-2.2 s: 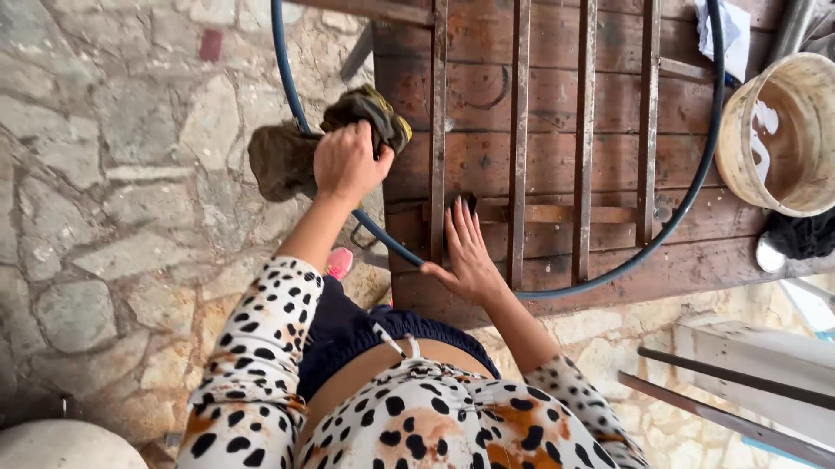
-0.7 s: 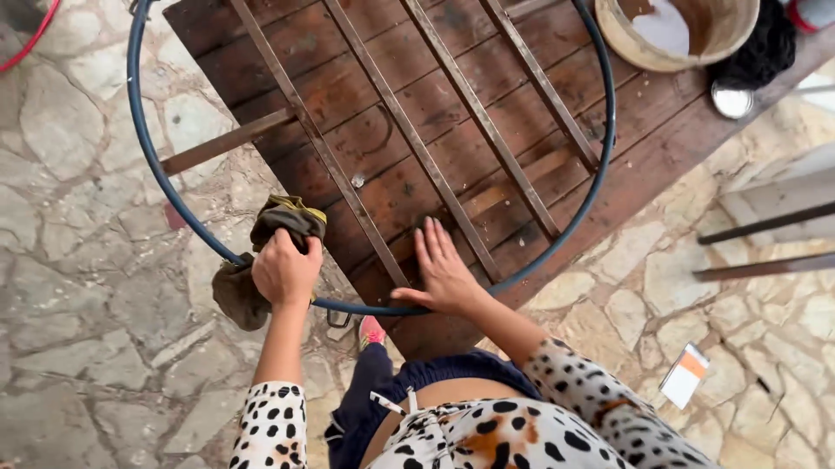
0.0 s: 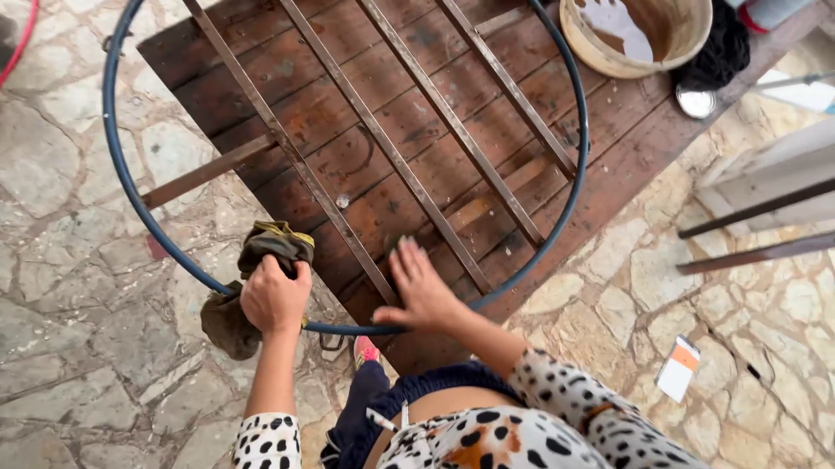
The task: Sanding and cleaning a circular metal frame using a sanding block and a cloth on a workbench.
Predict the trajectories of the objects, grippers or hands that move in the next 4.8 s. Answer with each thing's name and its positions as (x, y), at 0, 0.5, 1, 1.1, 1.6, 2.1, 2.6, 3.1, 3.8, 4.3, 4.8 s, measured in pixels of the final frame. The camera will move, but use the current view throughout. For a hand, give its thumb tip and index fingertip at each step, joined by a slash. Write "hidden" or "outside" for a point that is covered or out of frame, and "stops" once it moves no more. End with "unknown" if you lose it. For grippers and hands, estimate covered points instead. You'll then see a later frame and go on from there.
dark sanding pad: (407, 255) (420, 255) (419, 267) (414, 258) (409, 271) (392, 269) (392, 265) (398, 265) (402, 263) (406, 273) (403, 272)
right hand: (373, 321)/(390, 253) (387, 313)/(404, 249) (395, 320)/(405, 259) (387, 313)/(401, 253) (393, 317)/(400, 260) (386, 330)/(385, 273) (382, 324)/(381, 262) (394, 317)/(388, 265) (383, 316)/(394, 260) (392, 327)/(396, 268) (389, 329)/(394, 266)

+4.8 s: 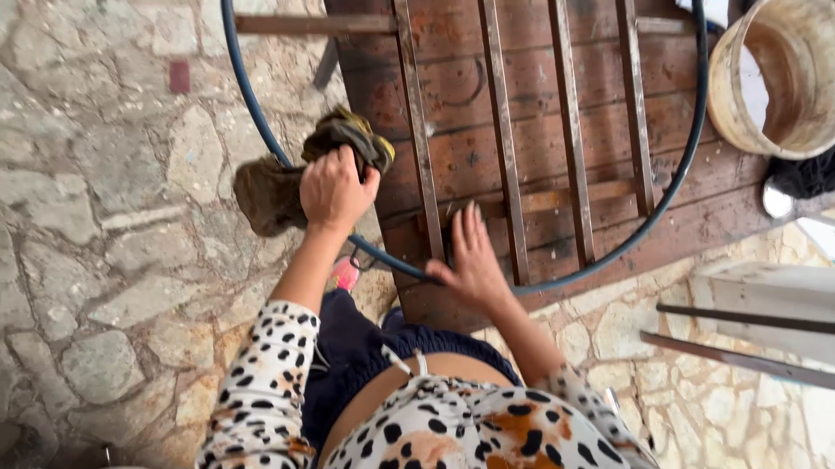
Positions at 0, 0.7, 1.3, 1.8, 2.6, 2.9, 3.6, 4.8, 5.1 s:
dark sanding pad: (462, 224) (471, 226) (460, 224) (459, 213) (466, 218) (464, 217) (455, 210) stops
right hand: (423, 271)/(456, 214) (430, 270)/(468, 220) (419, 276)/(451, 219) (418, 260)/(450, 206) (433, 264)/(458, 210) (428, 267)/(457, 208) (412, 262)/(445, 205) (419, 256)/(446, 204) (427, 243)/(440, 201)

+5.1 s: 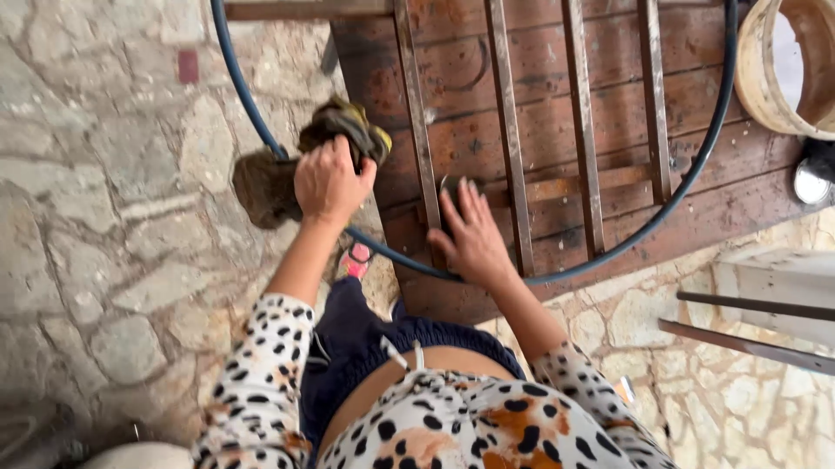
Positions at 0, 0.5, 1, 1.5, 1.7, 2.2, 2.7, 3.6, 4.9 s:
olive cloth with yellow trim: (309, 159) (307, 157) (313, 162) (343, 142) (360, 78) (438, 179) (439, 194) (451, 192) (443, 203)
dark sanding pad: (457, 198) (474, 206) (482, 194) (485, 194) (496, 196) (620, 336) (660, 358) (768, 457) outside
left hand: (366, 164)/(347, 154) (364, 161)/(346, 155) (366, 167)/(351, 162) (341, 127)/(347, 106) (320, 99)/(314, 68) (477, 226)/(477, 209) (468, 224)/(479, 201) (501, 232)/(473, 188) (498, 219)/(464, 193)
right hand: (428, 236)/(440, 192) (469, 214)/(462, 186) (471, 231)/(468, 191) (470, 236)/(478, 226) (489, 235)/(497, 233) (626, 360)/(627, 367) (682, 397)/(684, 396) outside outside

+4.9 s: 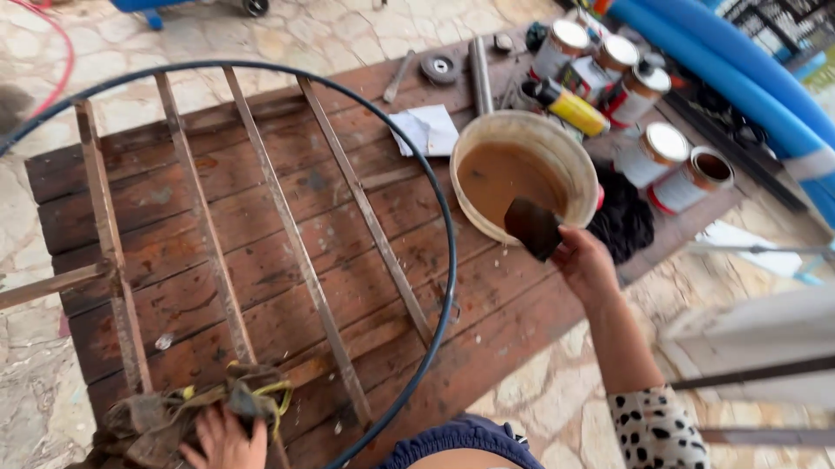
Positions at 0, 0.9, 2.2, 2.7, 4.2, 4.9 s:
olive cloth with yellow trim: (183, 419) (171, 448) outside outside outside outside
dark sanding pad: (534, 227) (556, 174) (531, 198) (251, 390) (190, 447) (183, 435)
left hand: (264, 414)/(221, 397) (234, 417)/(190, 421) outside outside outside outside
right hand: (561, 231)/(563, 227) (577, 160)/(569, 150) (540, 187)/(526, 179) (272, 405)/(272, 387) outside/(171, 453) outside/(156, 448)

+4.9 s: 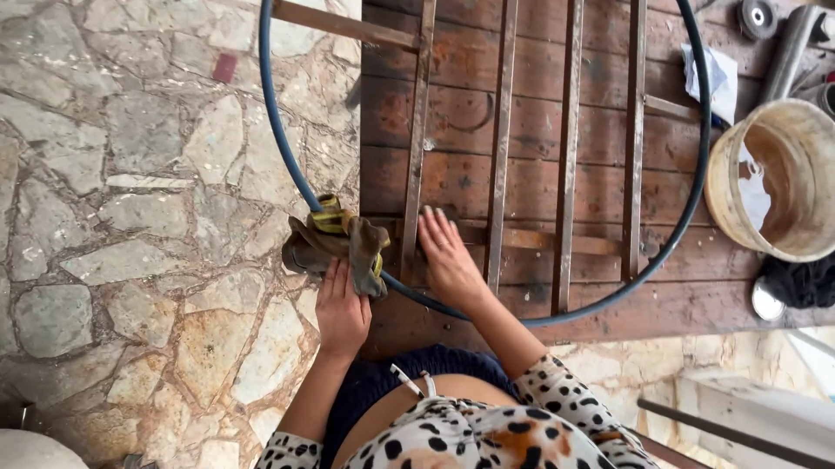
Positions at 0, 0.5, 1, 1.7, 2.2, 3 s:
dark sanding pad: (440, 224) (456, 221) (456, 230) (440, 222) (456, 222) (461, 229)
right hand: (435, 267)/(418, 221) (455, 268)/(439, 221) (462, 277)/(439, 231) (441, 269)/(418, 221) (457, 270)/(441, 222) (457, 282)/(444, 231)

